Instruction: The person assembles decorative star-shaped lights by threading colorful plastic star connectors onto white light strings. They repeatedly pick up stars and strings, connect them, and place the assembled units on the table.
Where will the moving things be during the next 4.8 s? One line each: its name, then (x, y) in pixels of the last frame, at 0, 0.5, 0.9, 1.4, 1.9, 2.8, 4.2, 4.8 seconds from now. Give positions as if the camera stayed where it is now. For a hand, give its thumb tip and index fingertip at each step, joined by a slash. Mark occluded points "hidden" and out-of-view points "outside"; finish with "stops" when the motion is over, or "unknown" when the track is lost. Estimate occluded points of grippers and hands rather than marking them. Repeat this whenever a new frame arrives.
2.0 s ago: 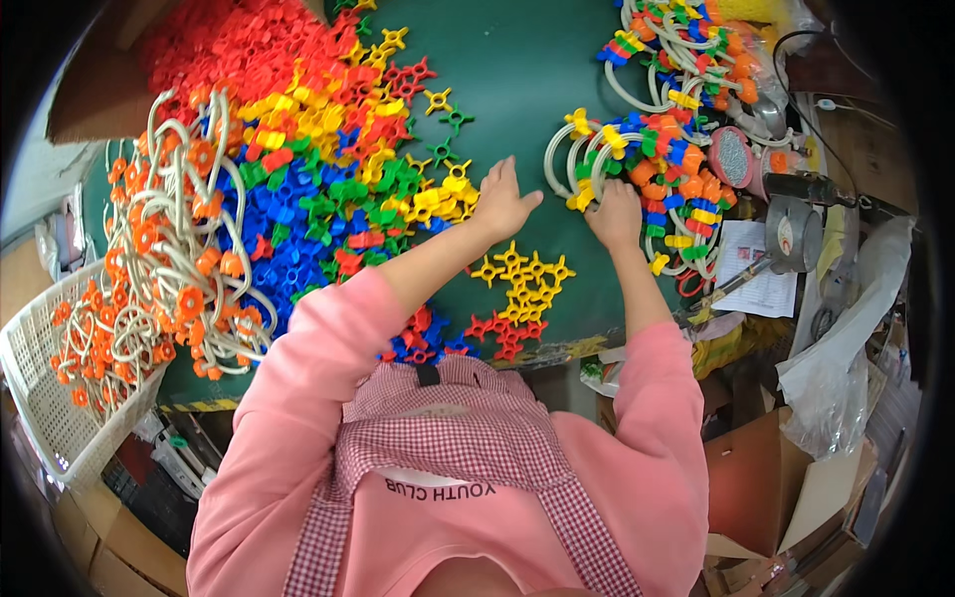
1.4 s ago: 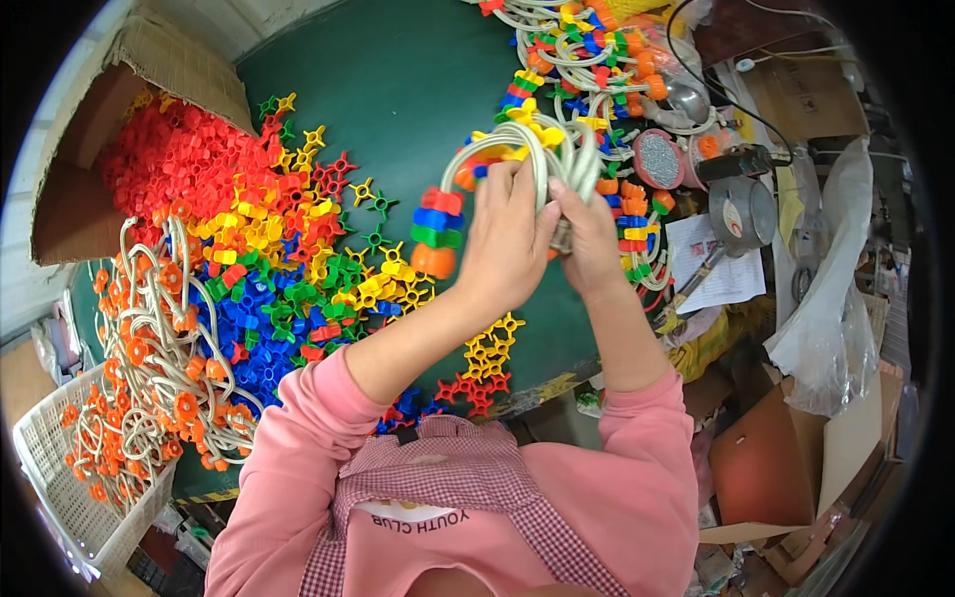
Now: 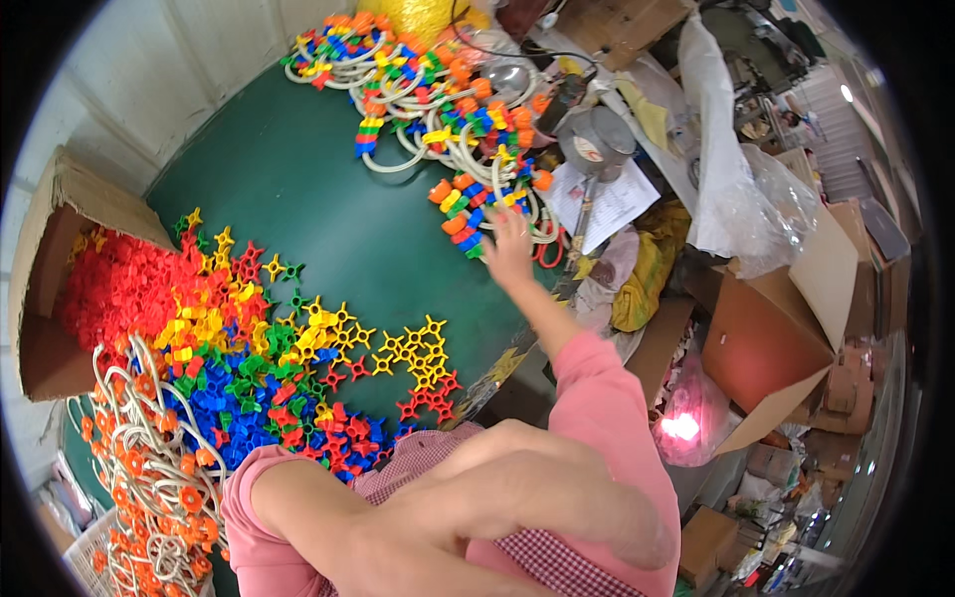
white string with orange cap: hidden hidden hidden (179, 450) (267, 482) stops
white string with orange cap: hidden hidden hidden hidden hidden (247, 549) (299, 496) (304, 491)
right hand: (486, 240)/(490, 211) (434, 407)/(437, 361) (389, 367)/(386, 336) (348, 373)/(331, 355) (342, 376)/(331, 368) (377, 369)/(372, 366) (406, 387)/(406, 374) (411, 362)/(404, 350)

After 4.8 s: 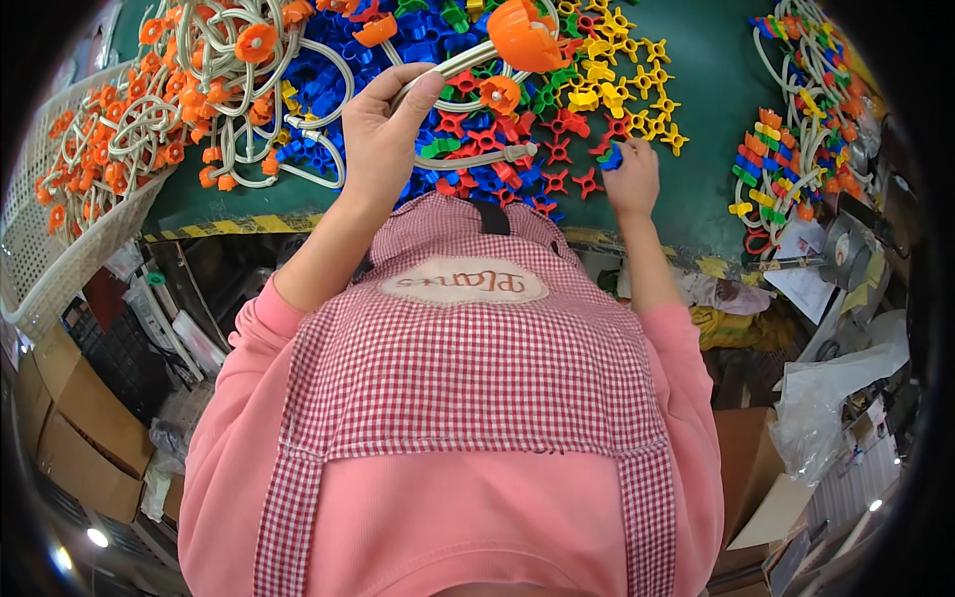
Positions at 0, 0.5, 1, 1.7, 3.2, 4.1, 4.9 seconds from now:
white string with orange cap: (410, 146) (449, 159) (472, 149) (464, 144) (713, 65) stops
white string with orange cap: hidden hidden (552, 41) (552, 41) (476, 117) (421, 113) (418, 160)
stack of blue, green, red and yellow stars: (609, 155) (626, 150) (585, 184) (613, 193) (724, 47) stops
stack of green, red, yellow and blue stars: hidden hidden hidden hidden (624, 124) (551, 115) (470, 149)
left hand: (436, 79)/(443, 73) (490, 86)/(492, 80) (530, 109)/(532, 92) (520, 97)/(523, 79) (428, 93)/(446, 81) (457, 88)/(453, 64) (462, 116)/(469, 107)
right hand: (614, 160)/(622, 146) (612, 151)/(631, 145) (567, 206)/(575, 160) (601, 197)/(603, 168) (623, 132)/(626, 115) (545, 123)/(557, 108) (569, 224)/(559, 209)

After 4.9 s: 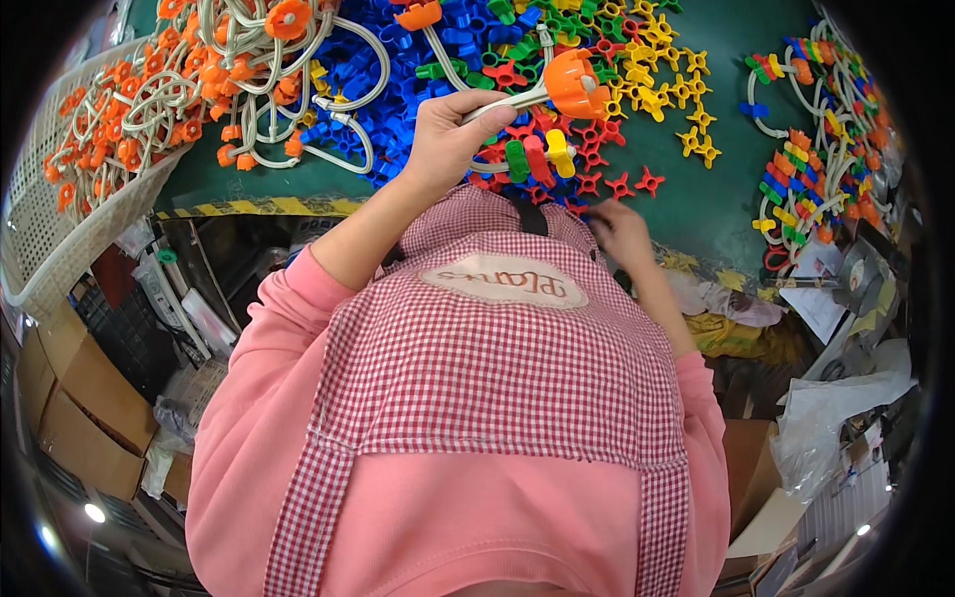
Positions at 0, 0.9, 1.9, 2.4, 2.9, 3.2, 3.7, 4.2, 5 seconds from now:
white string with orange cap: (460, 84) (460, 84) (460, 110) (462, 132) (445, 146) (445, 154) (461, 163) (457, 160) (462, 152)
white string with orange cap: (466, 157) (519, 125) (767, 89) (767, 89) hidden hidden hidden hidden hidden
stack of green, red, yellow and blue stars: (537, 157) (580, 152) (774, 59) (774, 59) hidden hidden hidden hidden hidden
stack of yellow, green, red and blue stars: hidden hidden (595, 80) (612, 137) (577, 122) (599, 117) (575, 122) (585, 116) (600, 112)
left hand: (509, 113)/(514, 103) (523, 56)/(539, 53) (474, 51)/(483, 42) (483, 64)/(494, 54) (456, 69)/(469, 61) (458, 75)/(470, 66) (490, 88)/(498, 79) (488, 82)/(493, 72) (500, 82)/(502, 73)
right hand: (596, 226)/(588, 210) (642, 119)/(633, 105) (610, 88)/(596, 64) (617, 146)/(616, 131) (571, 131)/(577, 111) (586, 133)/(591, 125) (565, 140)/(573, 113) (570, 131)/(578, 115) (584, 127)/(588, 114)

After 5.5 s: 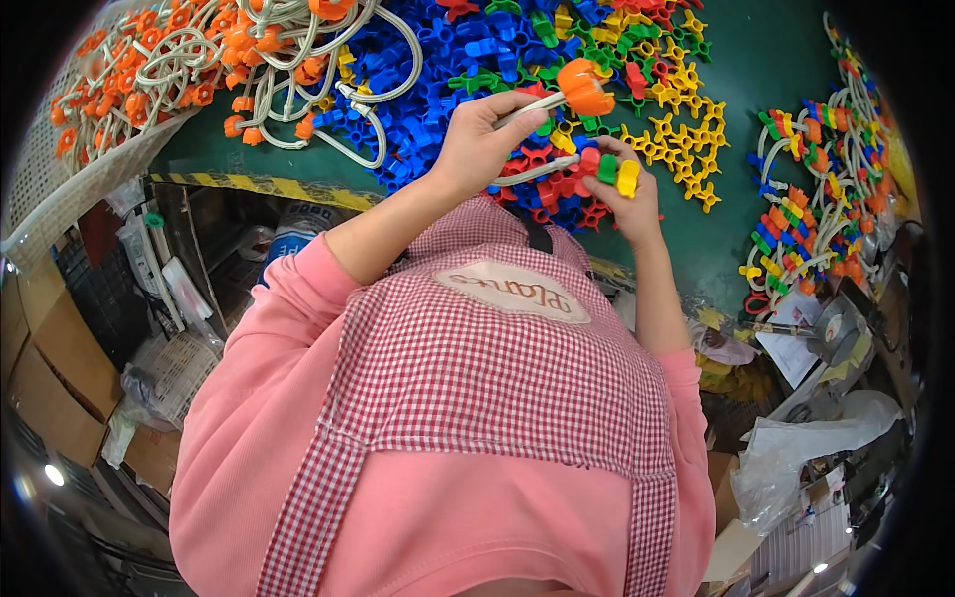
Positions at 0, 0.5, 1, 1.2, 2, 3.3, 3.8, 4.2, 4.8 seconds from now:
white string with orange cap: (492, 179) (522, 180) (544, 153) (785, 128) (776, 146) hidden hidden hidden hidden
white string with orange cap: hidden hidden hidden hidden (532, 14) (532, 77) (562, 88) (553, 131) (641, 143)
stack of yellow, green, red and blue stars: (606, 169) (592, 193) (592, 176) (751, 133) (777, 122) hidden hidden hidden hidden
stack of yellow, blue, green and red stars: hidden hidden hidden hidden (620, 92) (637, 123) (627, 120) (596, 169) (608, 164)
left hand: (543, 116)/(546, 102) (569, 155)/(583, 148) (581, 79)/(606, 79) (605, 47)/outside (413, 47)/(438, 36) (502, 97)/(507, 62) (538, 92)/(542, 61) (569, 110)/(583, 84) (564, 50)/(582, 55)
right hand: (583, 180)/(595, 147) (589, 197)/(594, 166) (645, 160)/(642, 140) (767, 183)/(754, 170) (616, 103)/(618, 78) (625, 134)/(636, 125) (618, 125)/(631, 114) (585, 185)/(593, 156) (632, 157)/(626, 139)

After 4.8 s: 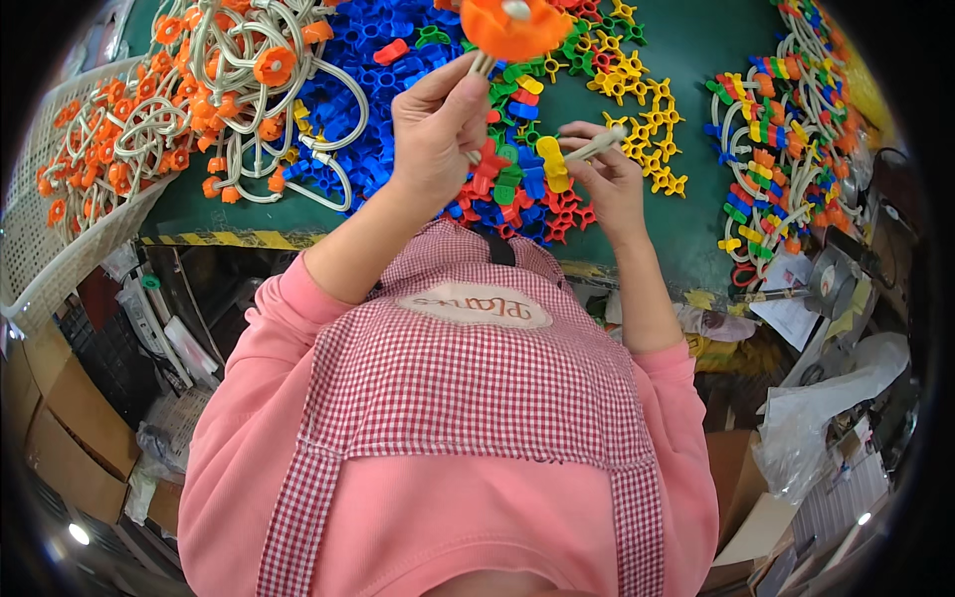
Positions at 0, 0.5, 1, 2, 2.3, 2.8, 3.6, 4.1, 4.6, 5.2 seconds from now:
white string with orange cap: (472, 152) (732, 108) (723, 96) hidden hidden hidden hidden hidden hidden hidden
white string with orange cap: hidden hidden (471, 113) (420, 127) (423, 144) (435, 150) (422, 170) (437, 178) (442, 169) (730, 119)
stack of yellow, blue, green and red stars: (519, 170) (731, 88) (728, 89) hidden hidden hidden hidden hidden hidden hidden
stack of red, yellow, green and blue stars: hidden hidden hidden (590, 129) (600, 142) (581, 143) (549, 154) (536, 178) (514, 166) (733, 90)
left hand: (470, 72)/(490, 72) outside (415, 125)/(419, 112) (459, 118)/(469, 88) (459, 127)/(466, 97) (469, 131)/(478, 101) (449, 116)/(442, 84) (476, 149)/(485, 122) (448, 91)/(456, 63) outside
right hand: (574, 156)/(565, 139) (756, 174)/(751, 169) outside (591, 138)/(593, 118) (601, 152)/(606, 132) (587, 150)/(582, 132) (529, 177)/(539, 152) (531, 192)/(540, 171) (556, 151)/(540, 127) (757, 164)/(751, 161)

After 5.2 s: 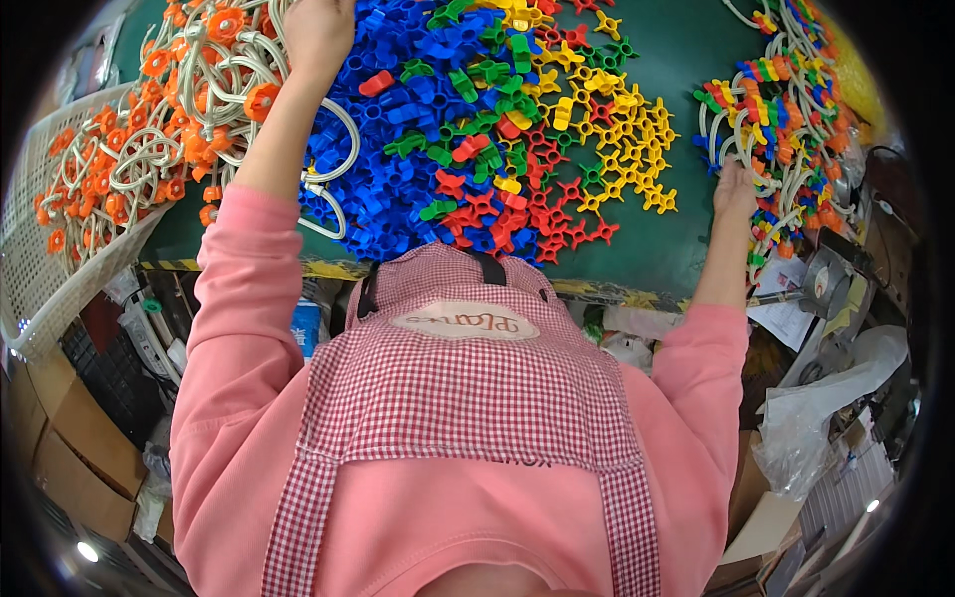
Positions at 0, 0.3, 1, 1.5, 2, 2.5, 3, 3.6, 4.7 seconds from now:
white string with orange cap: hidden (483, 159) (385, 143) (374, 189) (398, 208) (414, 214) (431, 185) (717, 125) hidden
white string with orange cap: hidden hidden hidden hidden hidden hidden hidden (340, 151) (366, 174)
stack of red, yellow, green and blue stars: hidden (612, 117) (569, 136) (504, 169) (557, 171) (524, 196) (494, 198) (717, 97) hidden
left hand: outside (451, 160)/(456, 148) (439, 135)/(425, 123) (371, 133)/(394, 128) (405, 150)/(422, 158) (431, 170)/(445, 172) (402, 119)/(438, 129) (322, 110)/(332, 103) (368, 147)/(399, 144)
right hand: (747, 171)/(742, 168) (615, 122)/(614, 108) (565, 143)/(580, 132) (499, 188)/(504, 162) (544, 178)/(542, 164) (512, 218)/(512, 184) (531, 172)/(524, 163) (740, 151)/(735, 150) (555, 130)/(561, 117)

